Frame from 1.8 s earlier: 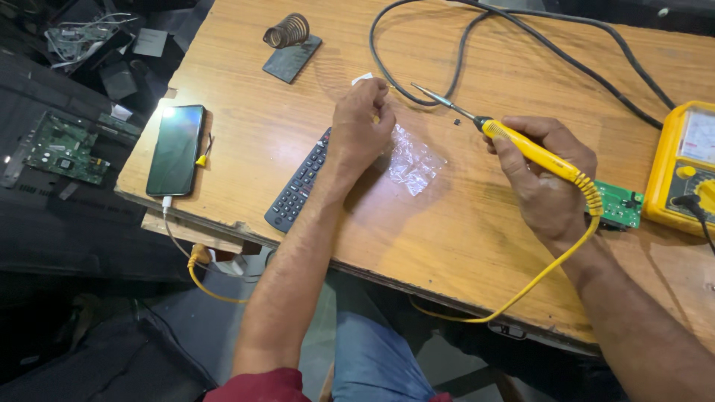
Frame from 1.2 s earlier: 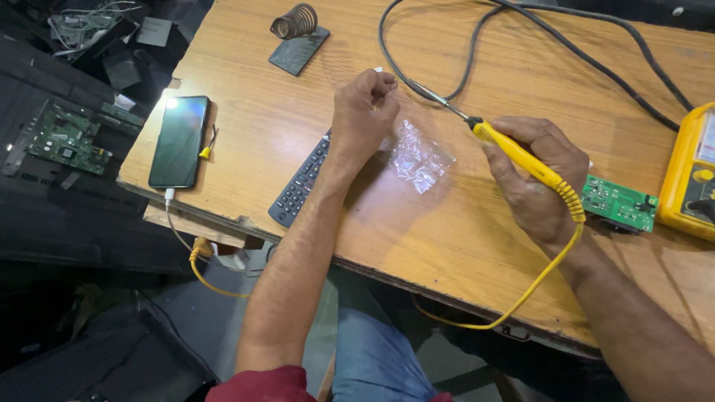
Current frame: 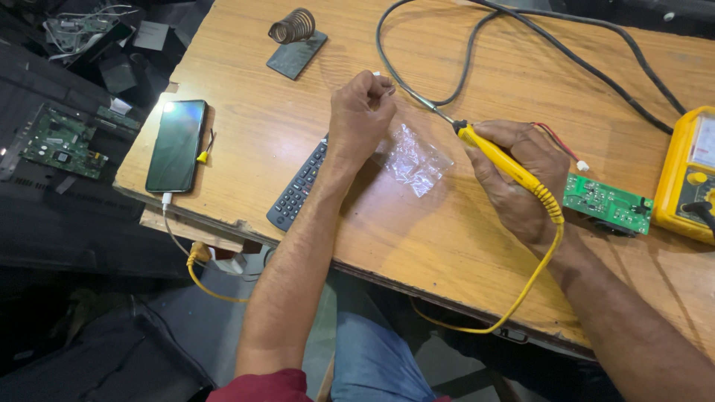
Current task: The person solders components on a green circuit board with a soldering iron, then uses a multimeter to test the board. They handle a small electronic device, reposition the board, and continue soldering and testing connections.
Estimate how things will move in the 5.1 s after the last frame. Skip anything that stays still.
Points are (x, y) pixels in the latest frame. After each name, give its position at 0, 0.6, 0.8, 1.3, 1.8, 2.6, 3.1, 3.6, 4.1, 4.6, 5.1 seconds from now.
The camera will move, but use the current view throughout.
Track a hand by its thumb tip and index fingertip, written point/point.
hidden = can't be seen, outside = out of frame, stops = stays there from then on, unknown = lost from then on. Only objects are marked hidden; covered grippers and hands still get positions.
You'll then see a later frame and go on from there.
yellow soldering iron: (495, 155) (494, 155) (493, 154) (491, 154) (491, 154) outside outside outside outside (640, 193) (623, 191)
green circuit board: (607, 204) (607, 204) (607, 204) (607, 204) (607, 204) (607, 204) (618, 209) (609, 202) (568, 178) (542, 167) (544, 165)
thin solder wire: hidden hidden hidden hidden hidden hidden (557, 158) (558, 155) (512, 136) (490, 126) (493, 130)
left hand: (389, 97)/(381, 99) (388, 96)/(382, 99) (388, 96)/(382, 99) (388, 97)/(383, 98) (388, 96)/(383, 96) (462, 140)/(462, 133) (600, 216)/(598, 210) (598, 220)/(601, 210) (559, 182)/(561, 173) (552, 163)/(546, 162) (568, 172)/(557, 173)
right hand: (471, 150)/(478, 129) (470, 150)/(477, 129) (468, 151)/(475, 130) (466, 151)/(473, 130) (467, 151)/(475, 129) outside outside outside outside (584, 194)/(612, 168) (585, 183)/(594, 172)

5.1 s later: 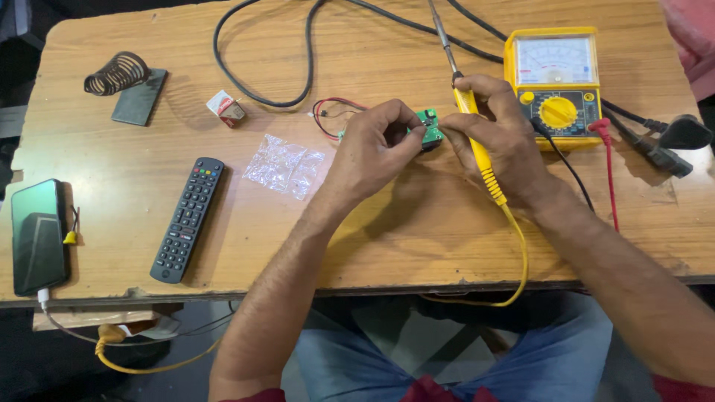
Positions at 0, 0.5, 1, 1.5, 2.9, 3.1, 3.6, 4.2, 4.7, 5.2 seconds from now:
yellow soldering iron: (474, 132) (503, 129) (591, 179) (599, 205) (557, 212) (556, 212) (545, 226) (547, 226) (552, 225) (557, 225)
right hand: (444, 135)/(443, 123) (474, 129)/(474, 118) (558, 170)/(580, 149) (570, 203)/(592, 187) (527, 203)/(534, 188) (524, 203)/(532, 187) (522, 223)/(517, 209) (521, 219)/(520, 204) (525, 219)/(525, 203) (528, 219)/(530, 205)

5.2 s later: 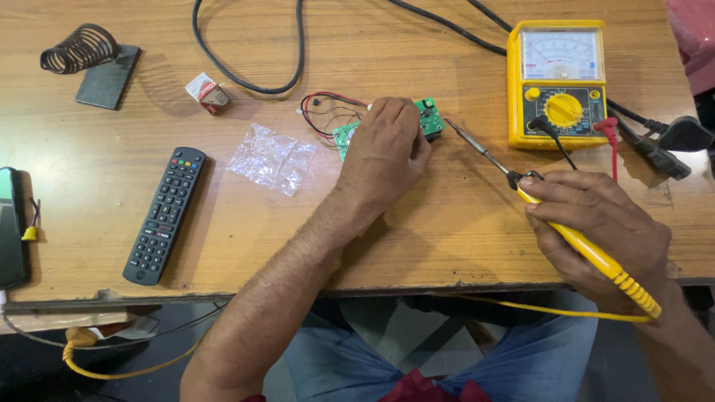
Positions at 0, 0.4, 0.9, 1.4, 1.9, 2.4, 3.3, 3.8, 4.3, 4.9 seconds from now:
yellow soldering iron: (561, 229) (598, 206) (603, 175) (595, 172) (593, 166) (598, 161) (606, 160) (597, 162) (596, 163) (638, 191)
right hand: (530, 221)/(534, 207) (564, 188)/(576, 174) (585, 162)/(585, 150) (571, 158)/(576, 151) (568, 153)/(575, 141) (568, 146)/(579, 137) (578, 147)/(588, 138) (569, 150)/(579, 140) (570, 151)/(579, 142) (620, 176)/(622, 170)

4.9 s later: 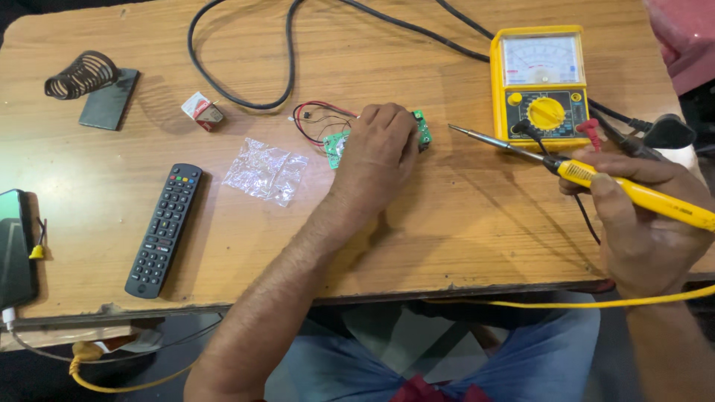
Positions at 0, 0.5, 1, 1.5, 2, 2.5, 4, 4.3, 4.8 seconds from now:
yellow soldering iron: (620, 190) (593, 205) (574, 191) (577, 181) (578, 177) (583, 170) (589, 122) (586, 121) (593, 116)
left hand: (413, 137)/(411, 129) (411, 130)/(403, 127) (409, 130)/(401, 127) (409, 132)/(401, 129) (409, 133)/(400, 130) (410, 133)/(401, 129) (414, 121)/(408, 119) stops
right hand: (601, 176)/(604, 169) (572, 191)/(579, 183) (551, 178)/(555, 169) (553, 170)/(555, 162) (555, 164)/(560, 158) (559, 160)/(563, 153) (557, 116)/(572, 96) (551, 117)/(566, 97) (559, 111)/(567, 92)

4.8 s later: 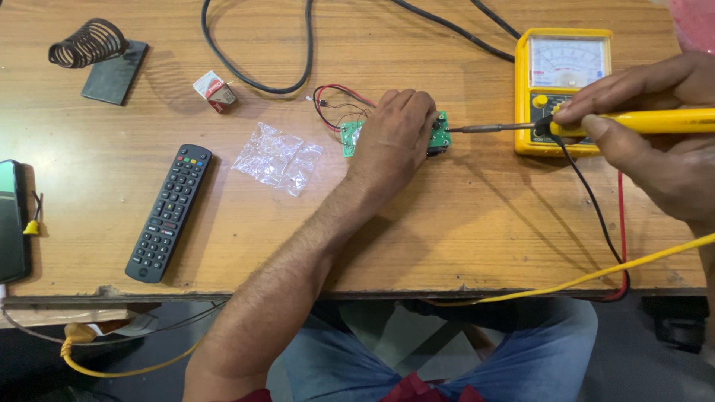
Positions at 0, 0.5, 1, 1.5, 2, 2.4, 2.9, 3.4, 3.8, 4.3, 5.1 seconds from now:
yellow soldering iron: (628, 123) (617, 120) (616, 96) (681, 93) (673, 181) (637, 166) (630, 162) (630, 159) (645, 135) (623, 116) outside
thin solder wire: (352, 112) (352, 111) (352, 112) (354, 101) (326, 114) (296, 148) (265, 121) (256, 119) hidden hidden hidden
left hand: (433, 116)/(429, 114) (433, 117)/(428, 114) (431, 117)/(427, 113) (424, 95)/(417, 93) (320, 73)/(312, 76) (263, 77)/(258, 81) (197, 65)/(199, 75) (164, 62)/(177, 75) (168, 64)/(177, 67) (197, 86)/(192, 93) (183, 280)/(176, 251)
right hand: (591, 116)/(604, 96) (580, 113)/(592, 97) (582, 90)/(592, 72) (672, 73)/(643, 68) (625, 147)/(630, 143) (608, 137)/(627, 137) (604, 136)/(624, 136) (606, 132)/(628, 132) (675, 144)/(649, 134) (638, 117)/(612, 96) outside

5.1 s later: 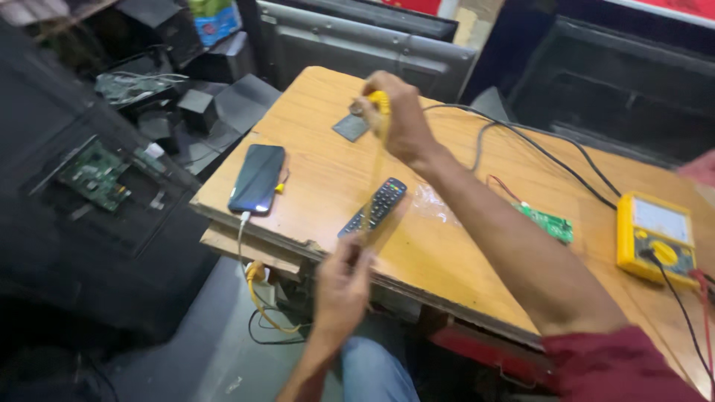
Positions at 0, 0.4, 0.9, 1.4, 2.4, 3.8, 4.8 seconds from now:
yellow soldering iron: (379, 103) (345, 110) (344, 120) stops
green circuit board: (545, 223) (545, 223) (545, 223) (533, 211) (547, 203) (546, 206) (528, 217)
black power cord: (483, 134) (483, 134) (483, 134) (483, 134) (483, 134) (483, 134) (503, 138)
left hand: (373, 255)/(375, 235) (302, 228)/(297, 208) (483, 248)/(481, 219) (502, 225)/(514, 193) (518, 219)/(531, 184) (523, 222)/(529, 190) (509, 232)/(507, 200)
right hand: (356, 101)/(367, 98) (355, 141)/(350, 106) (546, 245)/(569, 206) (546, 241)/(569, 204) (559, 237)/(590, 217) (564, 241)/(588, 219) outside

